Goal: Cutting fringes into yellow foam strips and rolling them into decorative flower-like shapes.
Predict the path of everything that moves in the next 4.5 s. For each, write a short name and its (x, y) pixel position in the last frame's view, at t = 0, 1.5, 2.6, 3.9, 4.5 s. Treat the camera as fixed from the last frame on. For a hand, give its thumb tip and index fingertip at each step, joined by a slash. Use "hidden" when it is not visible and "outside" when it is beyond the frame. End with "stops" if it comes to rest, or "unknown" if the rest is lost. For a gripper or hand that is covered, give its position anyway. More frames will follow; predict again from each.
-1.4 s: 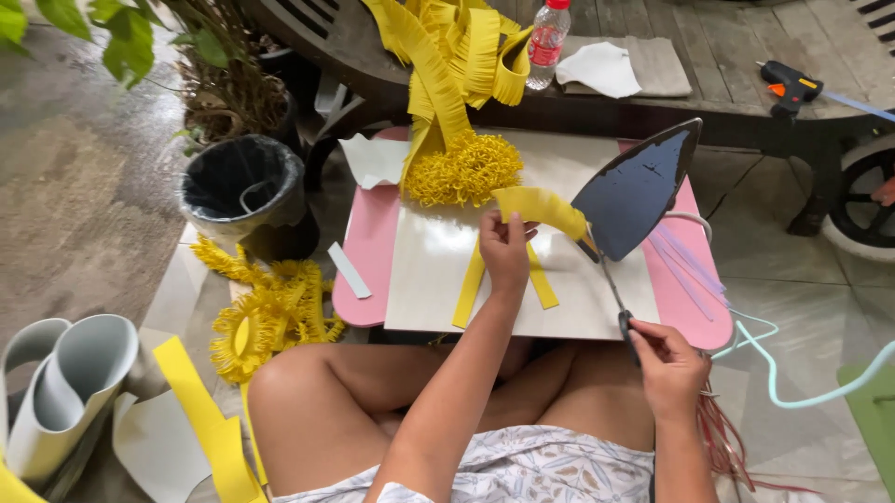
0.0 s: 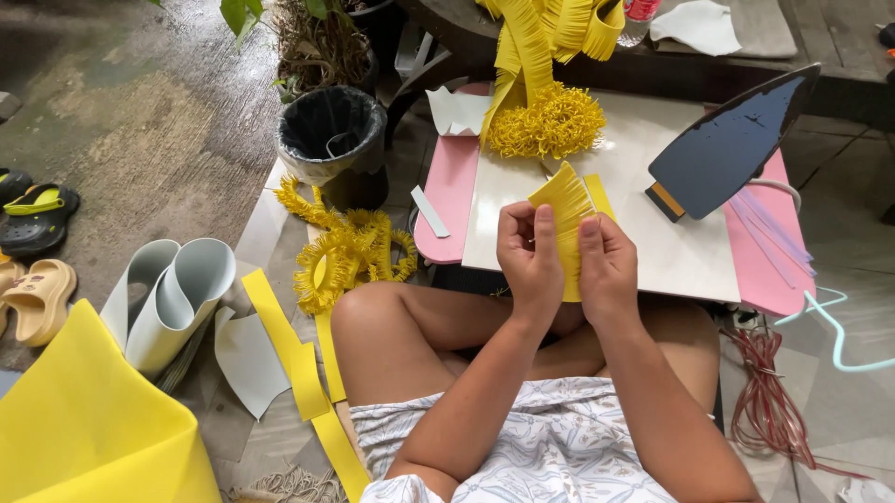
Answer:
short fringed yellow foam strip: (566, 221) (564, 238) (570, 236) (566, 232) (570, 243)
left hand: (539, 209)/(542, 215) (542, 247)/(543, 258) (556, 248)/(552, 265) (566, 252)/(556, 267) (569, 257)/(558, 274)
right hand: (597, 216)/(579, 252) (710, 220)/(649, 247) (666, 240)/(625, 271) (592, 226)/(583, 259) (609, 227)/(587, 282)

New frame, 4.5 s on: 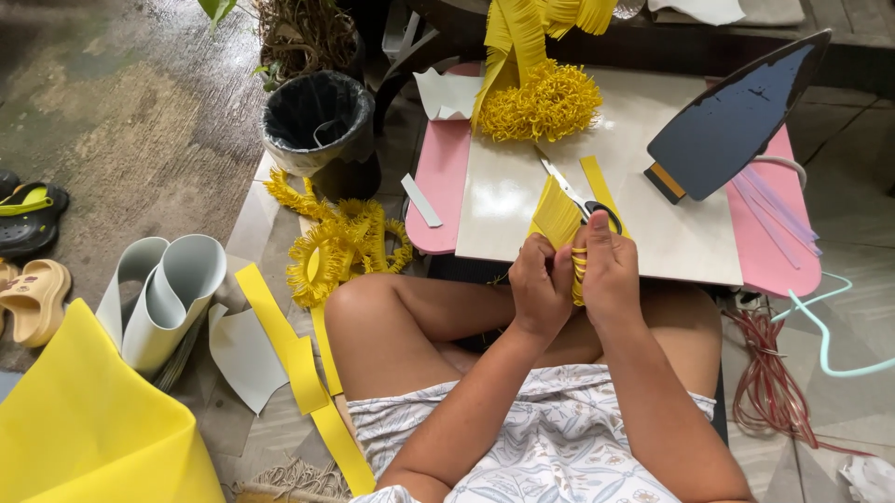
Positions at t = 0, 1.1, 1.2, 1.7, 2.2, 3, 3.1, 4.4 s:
short fringed yellow foam strip: (565, 232) (523, 215) (538, 215) (542, 218) (531, 225) (541, 227) (548, 227) (559, 243)
left hand: (564, 247)/(553, 264) (501, 219)/(508, 245) (520, 220)/(521, 246) (542, 228)/(534, 251) (513, 223)/(513, 244) (534, 233)/(529, 253) (541, 238)/(532, 256) (514, 240)/(551, 247)
right hand: (604, 214)/(583, 272) (639, 202)/(589, 232) (586, 230)/(557, 233) (565, 223)/(561, 266) (633, 228)/(593, 261) (634, 230)/(592, 259) (627, 201)/(572, 209) (575, 212)/(576, 240)

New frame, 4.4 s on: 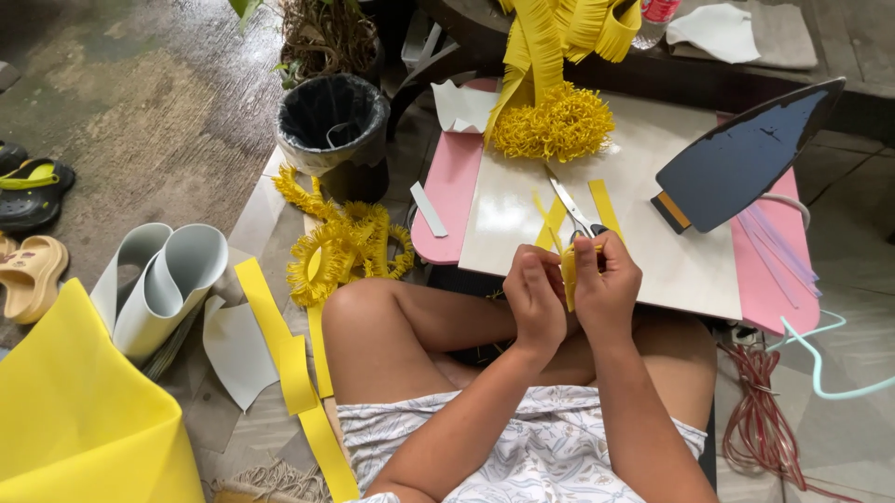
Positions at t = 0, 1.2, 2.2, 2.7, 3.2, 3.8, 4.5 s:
short fringed yellow foam strip: (566, 265) (577, 271) (608, 252) (574, 251) (554, 247) (549, 249) (615, 238)
left hand: (522, 259)/(558, 268) (548, 248)/(576, 287) (597, 265)/(591, 268) (571, 271)/(564, 279) (551, 266)/(551, 283) (534, 264)/(544, 278) (638, 281)/(626, 270)
right hand: (584, 236)/(583, 263) (609, 245)/(596, 287) (642, 245)/(620, 281) (596, 276)/(595, 278) (542, 288)/(578, 279) (672, 258)/(617, 280) (651, 247)/(635, 277)

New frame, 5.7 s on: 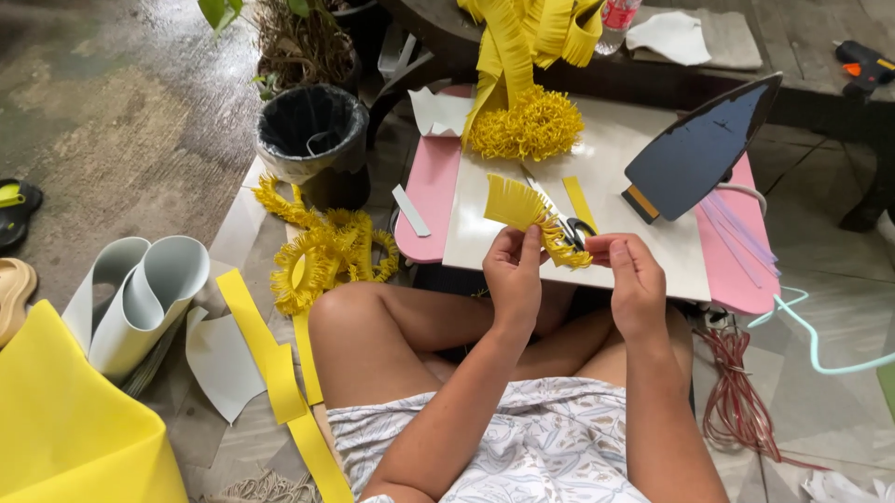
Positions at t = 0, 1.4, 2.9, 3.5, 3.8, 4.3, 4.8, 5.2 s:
short fringed yellow foam strip: (538, 219) (554, 239) (602, 232) (556, 227) (538, 224) (523, 215) (530, 218) (612, 210)
black-handled scissors: (559, 215) (559, 215) (559, 215) (559, 215) (560, 225) (548, 228) (587, 255) (713, 268)
left hand: (535, 227)/(540, 224) (546, 252)/(545, 269) (604, 258)/(596, 270) (550, 228)/(541, 232) (522, 219)/(528, 223) (509, 215)/(513, 216) (524, 222)/(514, 216) (593, 204)/(594, 210)
right hand: (619, 240)/(587, 242) (589, 249)/(575, 253) (599, 257)/(603, 287) (597, 242)/(609, 232) (574, 235)/(585, 229) (549, 239)/(560, 222) (602, 283)/(597, 263) (706, 308)/(714, 276)

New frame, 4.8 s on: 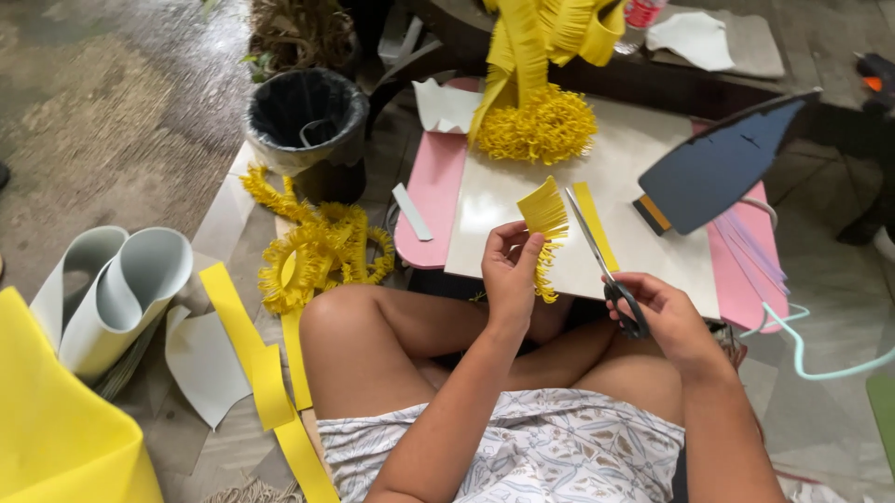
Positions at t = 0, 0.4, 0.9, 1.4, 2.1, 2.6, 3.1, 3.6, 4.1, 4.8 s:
short fringed yellow foam strip: (547, 229) (632, 224) (678, 218) (678, 219) (674, 219) (679, 219) (684, 223) (680, 218) (682, 212) (680, 205)
black-handled scissors: (607, 272) (750, 293) (747, 273) (732, 262) (743, 262) (727, 261) (728, 258) (714, 254) (716, 247) (717, 239)
left hand: (540, 233)/(529, 226) (613, 217)/(614, 222) (658, 217)/(657, 219) (659, 216)/(657, 221) (654, 217)/(655, 222) (657, 218)/(656, 220) (664, 223)/(655, 223) (666, 236)/(663, 232) (676, 234)/(674, 231) (674, 227)/(673, 221)
right hand: (617, 299)/(610, 277) (724, 330)/(733, 296) (713, 297)/(728, 268) (712, 291)/(714, 266) (731, 289)/(725, 270) (710, 288)/(708, 267) (714, 278)/(710, 262) (712, 274)/(712, 263) (713, 276)/(714, 266) (720, 277)/(719, 268)

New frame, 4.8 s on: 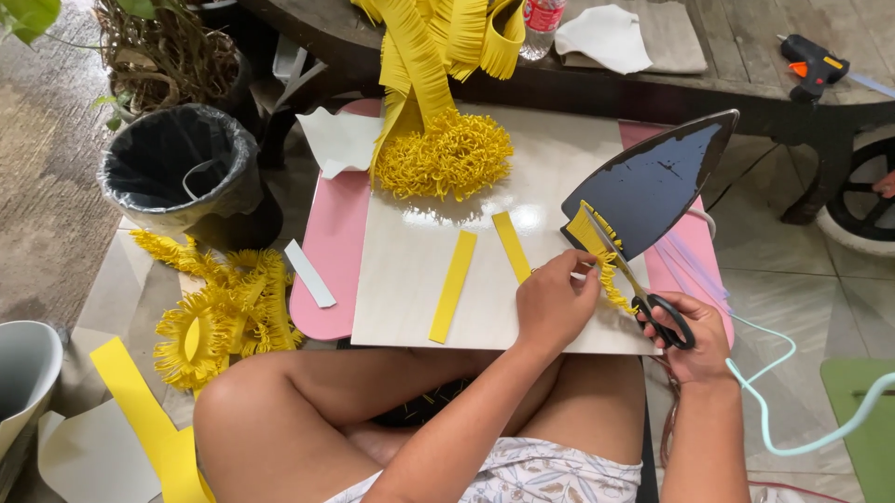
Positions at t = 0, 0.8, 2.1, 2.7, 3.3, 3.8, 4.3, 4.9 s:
left hand: (592, 273)/(592, 263) (591, 271)/(586, 281) (589, 285)/(591, 288) (587, 284)/(590, 289) (588, 284)/(589, 287) (588, 283)/(596, 256) stops
right hand: (654, 310)/(653, 298) (659, 307)/(652, 298) (669, 307)/(664, 303) (672, 311)/(665, 301) (668, 305)/(666, 300) (671, 311)/(673, 300) (670, 311)/(670, 301) (656, 295)/(655, 291)

